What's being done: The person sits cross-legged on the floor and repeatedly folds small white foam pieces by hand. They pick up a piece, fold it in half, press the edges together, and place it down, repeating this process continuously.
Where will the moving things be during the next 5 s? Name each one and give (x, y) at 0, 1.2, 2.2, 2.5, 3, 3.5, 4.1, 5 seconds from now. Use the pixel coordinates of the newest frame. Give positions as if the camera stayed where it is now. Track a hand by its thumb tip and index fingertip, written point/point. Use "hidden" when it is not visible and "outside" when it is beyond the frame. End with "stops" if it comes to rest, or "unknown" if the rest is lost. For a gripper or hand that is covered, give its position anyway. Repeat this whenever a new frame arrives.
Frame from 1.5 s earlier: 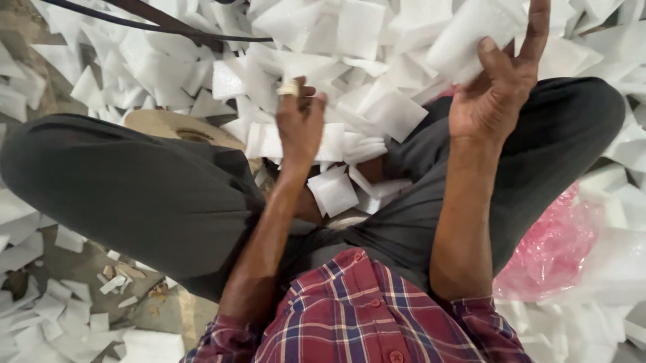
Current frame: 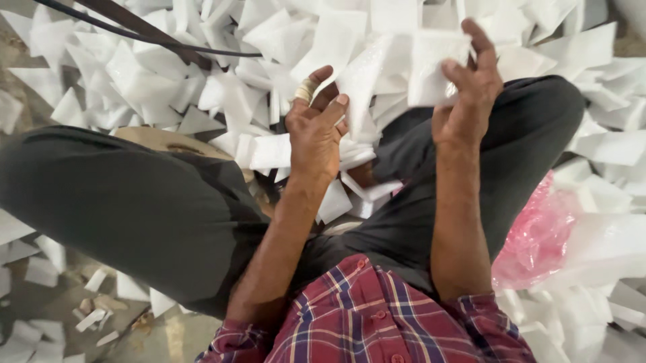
folded white foam piece: (437, 68) (416, 133) (369, 128) (339, 131) (319, 90) (321, 44) (354, 133) (384, 147)
triangular white foam piece: (361, 86) (363, 107) (330, 131) (304, 136) (283, 93) hidden hidden (342, 140)
left hand: (343, 100)/(332, 74) (363, 128)/(367, 75) (275, 144)/(316, 84) (237, 156)/(290, 89) (186, 108)/(270, 42) (227, 47)/outside (282, 143)/(319, 89) (290, 128)/(332, 91)
right hand: (445, 73)/(466, 25) (420, 132)/(462, 88) (380, 126)/(404, 80) (346, 125)/(365, 78) (327, 80)/(341, 38) (319, 37)/outside (356, 131)/(378, 91) (405, 147)/(423, 101)

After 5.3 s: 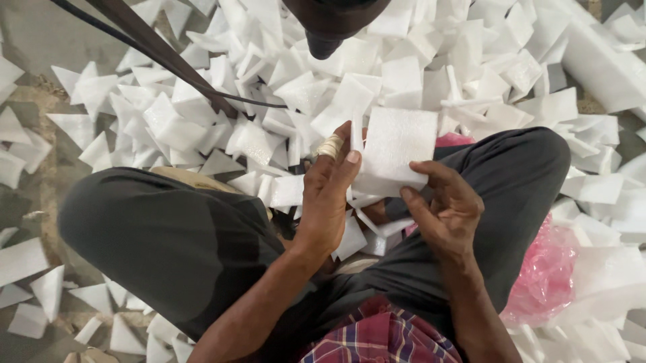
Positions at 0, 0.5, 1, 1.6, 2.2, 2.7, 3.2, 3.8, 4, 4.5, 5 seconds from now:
folded white foam piece: (398, 149) (419, 169) (409, 167) (374, 146) (355, 103) (397, 160) (404, 170) (424, 173) (428, 174) (420, 172) (390, 164)
triangular white foam piece: (356, 136) (379, 158) (372, 163) (344, 148) (319, 111) (362, 163) (371, 174) (387, 176) (391, 174) (388, 166) (356, 158)
left hand: (352, 155)/(350, 128) (386, 185)/(374, 137) (376, 176)/(367, 134) (334, 166)/(327, 121) (319, 127)/(310, 91) (370, 174)/(365, 138) (378, 182)/(373, 152) (387, 188)/(378, 165) (379, 174)/(375, 168) (367, 161)/(375, 159) (358, 159)/(359, 134)
right hand: (406, 189)/(419, 160) (415, 183)/(453, 126) (403, 173)/(432, 135) (372, 148)/(382, 105) (347, 103)/(360, 56) (389, 158)/(405, 122) (396, 170)/(409, 135) (422, 172)/(430, 140) (429, 173)/(437, 141) (418, 180)/(422, 158) (415, 191)/(409, 172)

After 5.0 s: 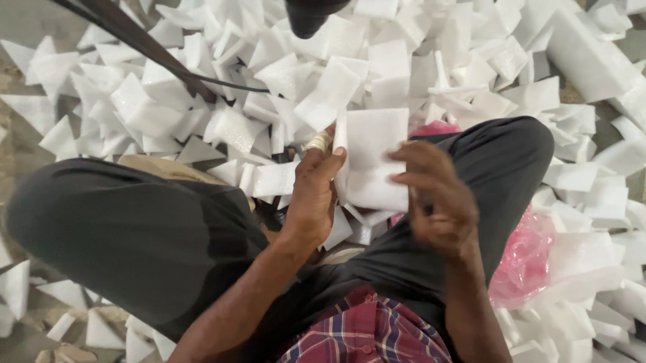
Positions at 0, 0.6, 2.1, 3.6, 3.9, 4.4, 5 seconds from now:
folded white foam piece: (376, 158) (370, 150) (356, 150) (374, 179) (372, 181) (369, 171) (293, 76)
triangular white foam piece: (341, 151) (333, 147) (320, 141) (344, 180) (342, 179) (337, 169) (252, 71)
left hand: (343, 152)/(344, 124) (326, 138)/(333, 119) (316, 124)/(313, 116) (343, 157)/(342, 145) (344, 156)/(346, 144) (333, 149)/(338, 137) (219, 111)/(251, 91)
right hand: (403, 187)/(398, 168) (373, 129)/(384, 87) (358, 125)/(371, 101) (373, 151)/(369, 131) (382, 156)/(375, 132) (392, 152)/(390, 115) (333, 59)/(339, 26)

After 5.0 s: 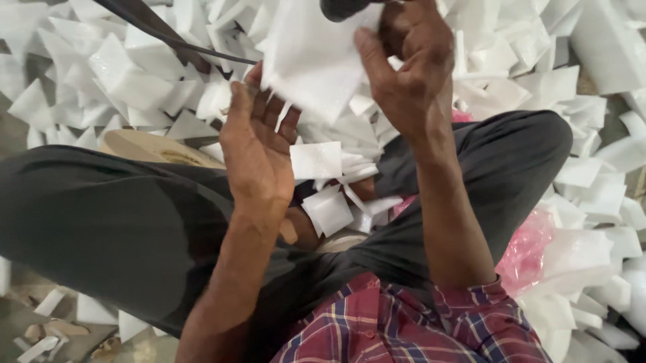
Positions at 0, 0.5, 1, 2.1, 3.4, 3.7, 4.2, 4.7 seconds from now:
folded white foam piece: (318, 55) (430, 173) (449, 222) (437, 195) (404, 151) (394, 125) (378, 77) (438, 184)
triangular white foam piece: (273, 45) (394, 163) (418, 204) (407, 174) (373, 142) (356, 117) (336, 75) (403, 177)
left hand: (232, 89)/(267, 67) (371, 158)/(385, 161) (402, 201)/(408, 195) (393, 196)/(399, 177) (361, 158)/(363, 141) (342, 135)/(341, 115) (333, 102)/(336, 78) (397, 201)/(400, 184)
right hand: (365, 40)/(379, 2) (453, 173)/(479, 147) (468, 219)/(490, 195) (462, 221)/(516, 192) (429, 152)/(438, 125) (413, 127)/(433, 84) (395, 73)/(415, 24) (452, 184)/(467, 146)

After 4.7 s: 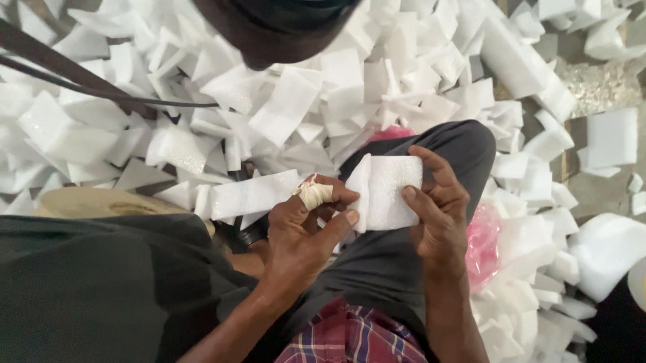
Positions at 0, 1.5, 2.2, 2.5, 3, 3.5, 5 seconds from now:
folded white foam piece: (392, 192) (385, 195) (358, 160) (333, 142) (303, 182) hidden hidden
triangular white foam piece: (358, 190) (354, 198) (326, 156) (295, 145) (279, 188) hidden hidden
left hand: (354, 216)/(355, 198) (353, 197)/(352, 200) (313, 160)/(318, 154) (271, 148)/(275, 134) (158, 127)/(161, 117) (154, 118)/(168, 113) (289, 160)/(278, 160)
right hand: (405, 189)/(414, 150) (397, 191)/(402, 156) (387, 194)/(378, 186) (365, 190)/(352, 171) (326, 184)/(317, 157) (496, 27)/outside (309, 150)/(304, 145)

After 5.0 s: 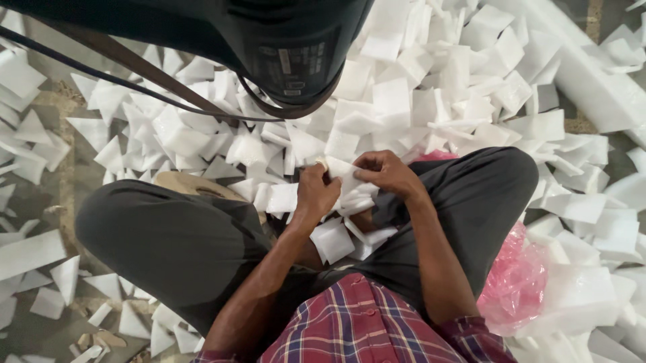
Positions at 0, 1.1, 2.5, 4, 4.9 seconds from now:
triangular white foam piece: (343, 175) (363, 170) hidden (359, 150) (360, 158)
rectangular white foam piece: (343, 144) (373, 141) (403, 159) (396, 172) (392, 171)
left hand: (340, 177)/(331, 176) (353, 173)/(349, 165) (363, 180)/(371, 170) (352, 171)/(348, 147) (369, 182)/(362, 144)
right hand: (360, 171)/(357, 167) (380, 139)/(377, 141) (402, 154)/(397, 136) (395, 167)/(397, 145) (393, 164)/(398, 140)

